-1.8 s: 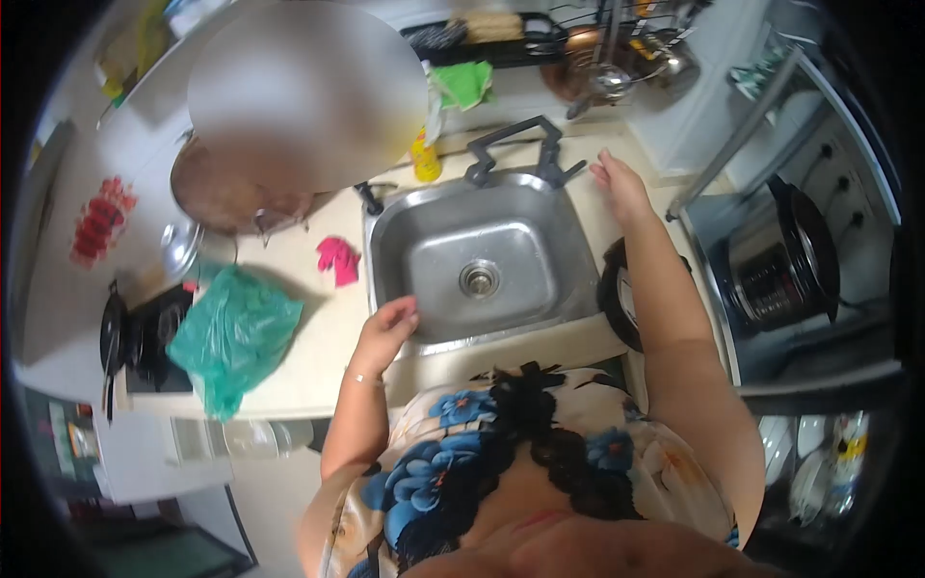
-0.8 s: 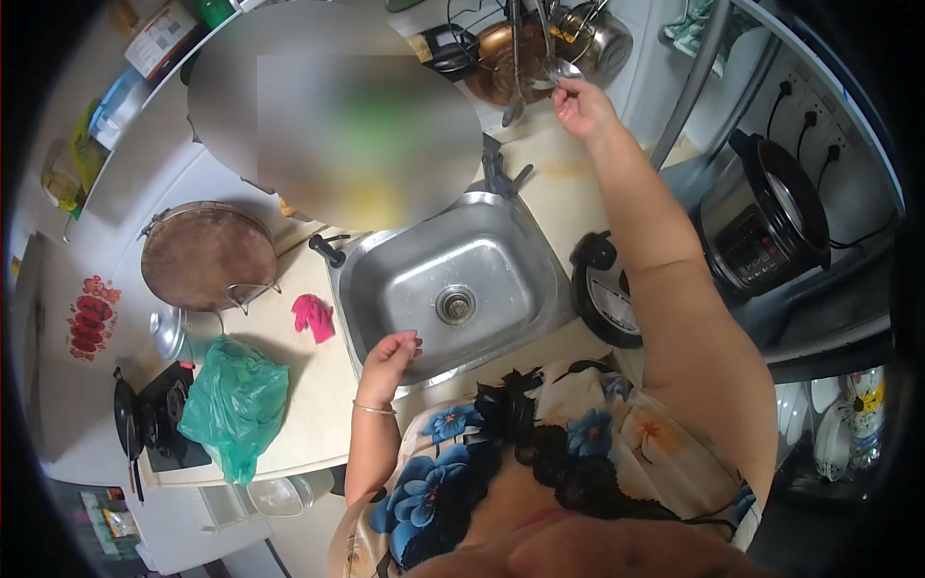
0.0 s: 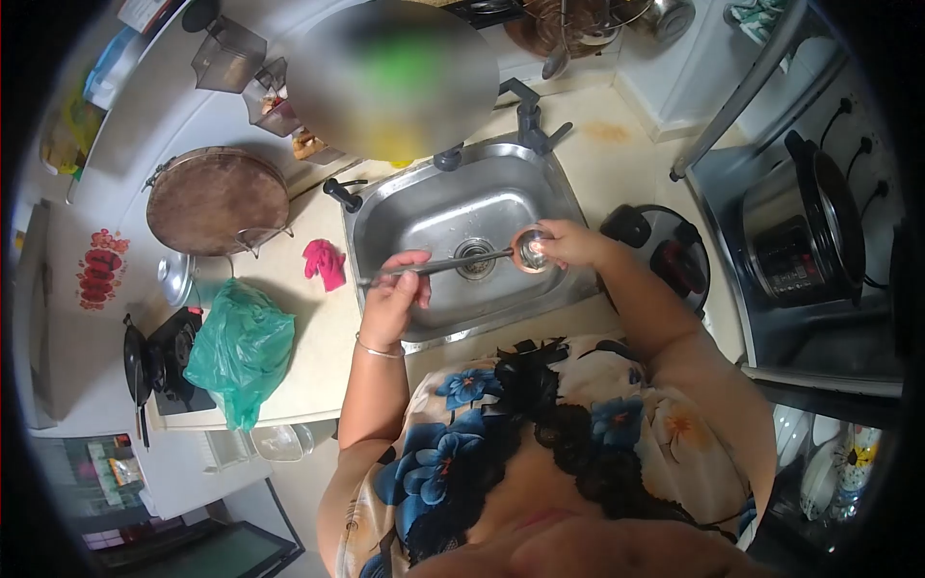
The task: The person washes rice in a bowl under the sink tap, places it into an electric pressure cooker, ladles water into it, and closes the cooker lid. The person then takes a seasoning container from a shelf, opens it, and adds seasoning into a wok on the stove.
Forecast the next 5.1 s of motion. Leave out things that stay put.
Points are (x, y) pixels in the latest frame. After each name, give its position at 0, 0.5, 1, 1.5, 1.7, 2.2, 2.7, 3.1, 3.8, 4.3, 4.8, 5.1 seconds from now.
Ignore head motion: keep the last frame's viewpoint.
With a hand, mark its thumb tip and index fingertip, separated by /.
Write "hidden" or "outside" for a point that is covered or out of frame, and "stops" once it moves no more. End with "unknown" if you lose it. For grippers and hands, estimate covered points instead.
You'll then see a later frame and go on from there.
steel ladle: (530, 250) (446, 187) (449, 171) (447, 173) (447, 176) (452, 182) (501, 178) (600, 182) (778, 218) (857, 222) (872, 230) (879, 225)
left hand: (417, 279)/(427, 255) (362, 220)/(376, 221) (367, 208)/(379, 208) (364, 211)/(377, 209) (364, 211)/(379, 210) (366, 215)/(380, 215) (380, 193)/(395, 197) (452, 147)/(469, 157) (683, 85)/(688, 103) (823, 79)/(820, 96) (848, 116)/(845, 130) (856, 137)/(851, 145)
right hand: (533, 247)/(529, 244) (562, 141)/(562, 123) (562, 142)/(562, 132) (562, 148)/(562, 133) (562, 151)/(568, 126) (554, 150)/(571, 127) (581, 197)/(588, 183) (646, 281)/(643, 268) (708, 343)/(706, 332) (720, 351)/(719, 339) stops

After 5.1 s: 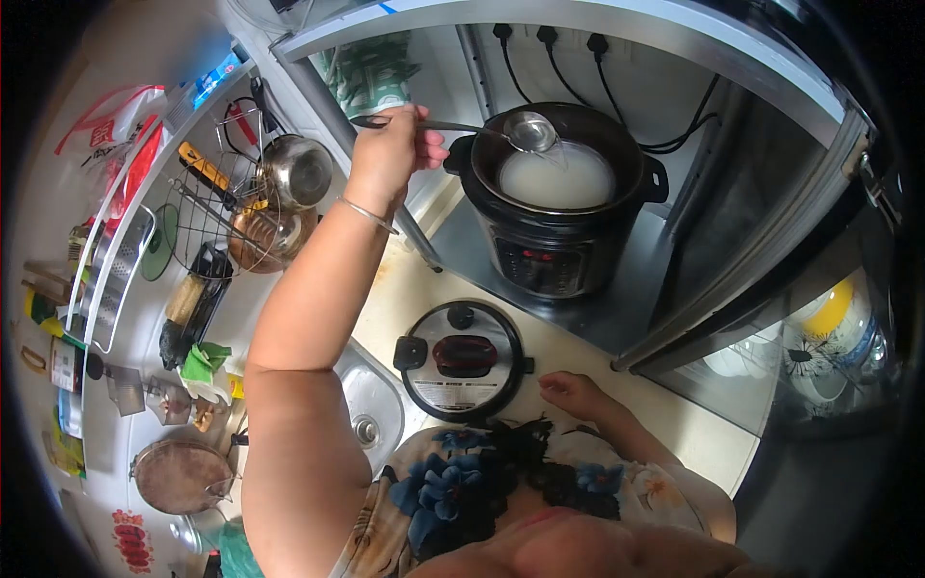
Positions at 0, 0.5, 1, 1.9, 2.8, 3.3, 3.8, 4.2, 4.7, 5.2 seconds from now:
steel ladle: (530, 131) (530, 103) (502, 101) (302, 446) (322, 433) (322, 431) (307, 435) (297, 433) (278, 418) (266, 408)
left hand: (410, 107)/(428, 115) (416, 112)/(430, 113) (420, 195)/(422, 177) (257, 484)/(268, 479) (265, 465)/(273, 462) (265, 466)/(273, 461) (282, 469)/(284, 462) (257, 468)/(262, 464) (248, 461)/(254, 457) (239, 454)/(246, 450)
right hand: (543, 395)/(542, 383) (539, 396)/(537, 383) (533, 406)/(534, 391) (346, 449)/(344, 441) (369, 495)/(375, 487) (370, 495)/(377, 488) (369, 490)/(376, 483) (321, 451)/(325, 449) (318, 349)/(304, 327) (325, 347)/(314, 326)

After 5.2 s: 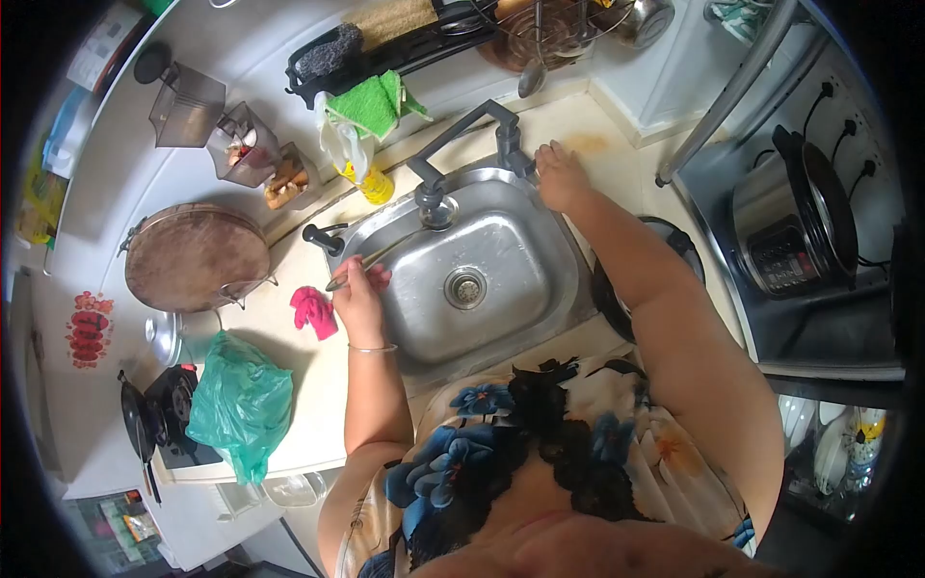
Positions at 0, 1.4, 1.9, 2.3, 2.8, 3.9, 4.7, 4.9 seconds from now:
steel ladle: (438, 212) (431, 216) (431, 213) (442, 222) (489, 229) (786, 218) (864, 218) (869, 207)
left hand: (352, 262)/(360, 259) (347, 265)/(355, 262) (347, 264)/(356, 260) (350, 269)/(358, 265) (371, 254)/(381, 253) (734, 93)/(730, 108) (858, 125)/(850, 127) (859, 139)/(849, 137)
right hand: (543, 182)/(541, 151) (538, 195)/(550, 157) (529, 199)/(547, 161) (534, 202)/(545, 167) (638, 276)/(641, 265) (712, 372)/(709, 362) (727, 370)/(721, 359) (725, 368)/(718, 357)

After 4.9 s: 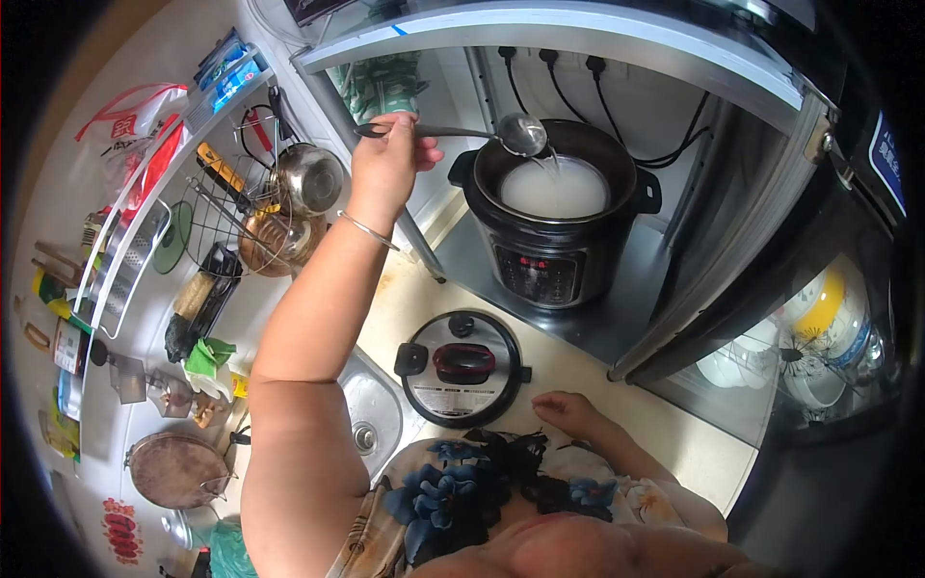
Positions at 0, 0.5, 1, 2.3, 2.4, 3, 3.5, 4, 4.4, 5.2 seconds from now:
steel ladle: (522, 134) (543, 119) (375, 200) (283, 400) (283, 400) (284, 402) (288, 402) (287, 404) (292, 385) (390, 221)
left hand: (407, 117)/(416, 122) (458, 219)/(480, 202) (229, 316)/(241, 297) (238, 452)/(244, 448) (237, 451)/(243, 448) (239, 452)/(245, 448) (241, 451)/(247, 447) (236, 453)/(242, 450) (217, 431)/(227, 428) (223, 219)/(241, 218)
right hand: (538, 412)/(535, 404) (530, 412)/(529, 403) (518, 417)/(517, 407) (327, 329)/(327, 330) (326, 329)/(327, 330) (327, 331)/(327, 331) (326, 348)/(332, 323) (311, 352)/(320, 334) (393, 380)/(394, 373) (507, 417)/(504, 402)

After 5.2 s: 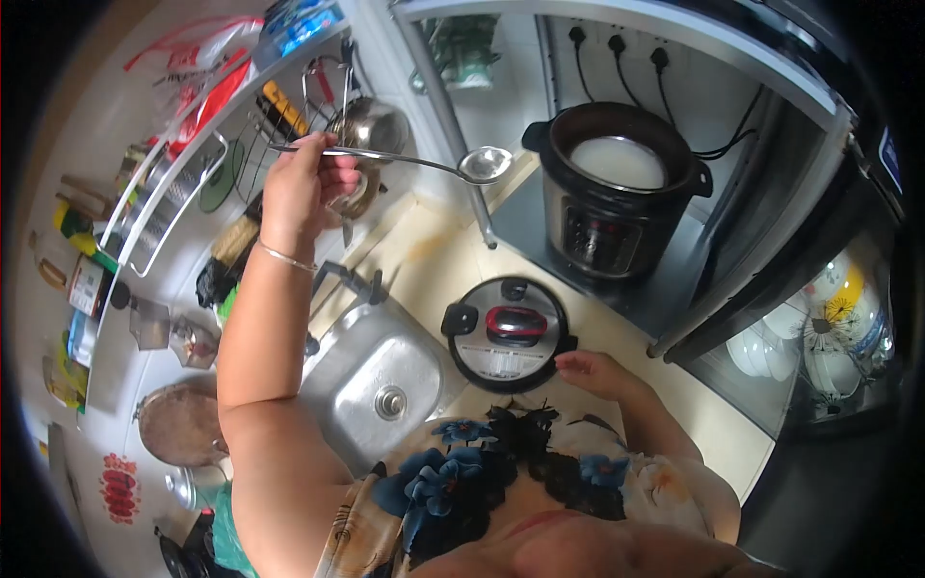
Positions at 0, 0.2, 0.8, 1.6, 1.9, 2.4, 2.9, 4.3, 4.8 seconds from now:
steel ladle: (486, 165) (556, 139) (619, 99) (395, 221) (356, 211) (343, 191) (328, 207) stops
pressure cooker lid with red handle: (509, 332) (509, 332) (509, 332) (509, 332) (509, 332) (509, 332) (505, 332) (576, 212) (628, 134)
left hand: (317, 135)/(334, 139) (406, 82)/(419, 89) (553, 124)/(561, 114) (273, 192)/(286, 191) (257, 143)/(259, 148) (259, 119)/(260, 126) (271, 154)/(270, 156) (306, 451)/(309, 452) (310, 443)/(314, 445)
right hand: (563, 376)/(559, 363) (581, 374)/(575, 360) (585, 362)/(579, 348) (534, 374)/(533, 358) (528, 374)/(530, 358) (536, 364)/(537, 349) (518, 335)/(521, 316) (527, 208)/(539, 153) (611, 101)/(622, 72)

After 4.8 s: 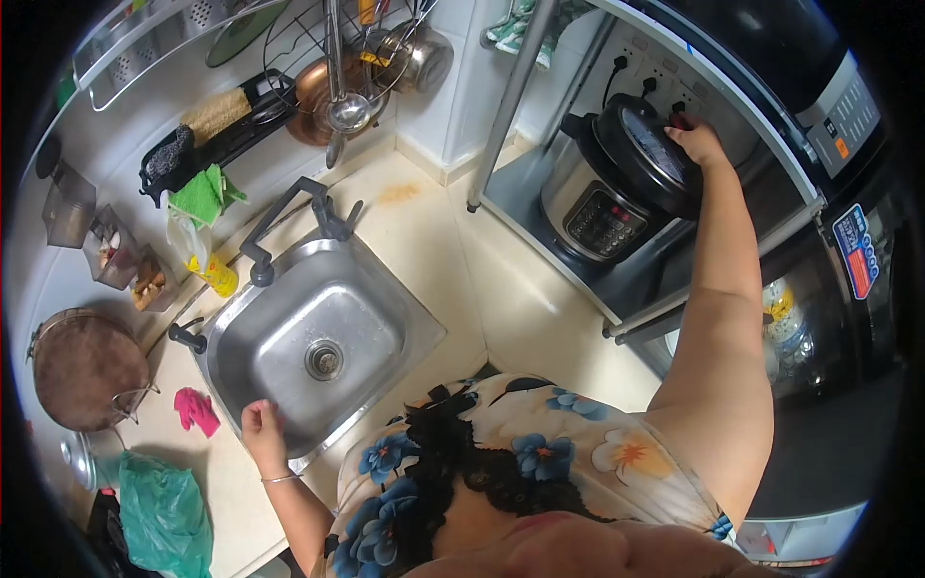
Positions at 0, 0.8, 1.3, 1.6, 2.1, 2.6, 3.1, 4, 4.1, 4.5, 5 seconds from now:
pressure cooker lid with red handle: (647, 153) (632, 151) (632, 152) (630, 151) (632, 151) (629, 152) (628, 155) (626, 156) (625, 155) (634, 151) (634, 151)
left hand: (264, 402)/(267, 405) (290, 383)/(291, 387) (297, 386)/(299, 389) (298, 382)/(300, 386) (301, 378)/(302, 381) (304, 374)/(306, 379) (309, 372)/(310, 376) (320, 359)/(320, 362) (322, 354)/(323, 358) (328, 353)/(328, 357) (337, 351)/(337, 355)
right hand: (668, 129)/(677, 113) (649, 133)/(657, 118) (645, 129)/(658, 123) (647, 129)/(659, 119) (648, 132)/(655, 117) (646, 132)/(653, 116) (642, 132)/(653, 119) (637, 129)/(652, 121) (638, 127)/(652, 120) (673, 114)/(676, 124) (657, 115)/(657, 122)

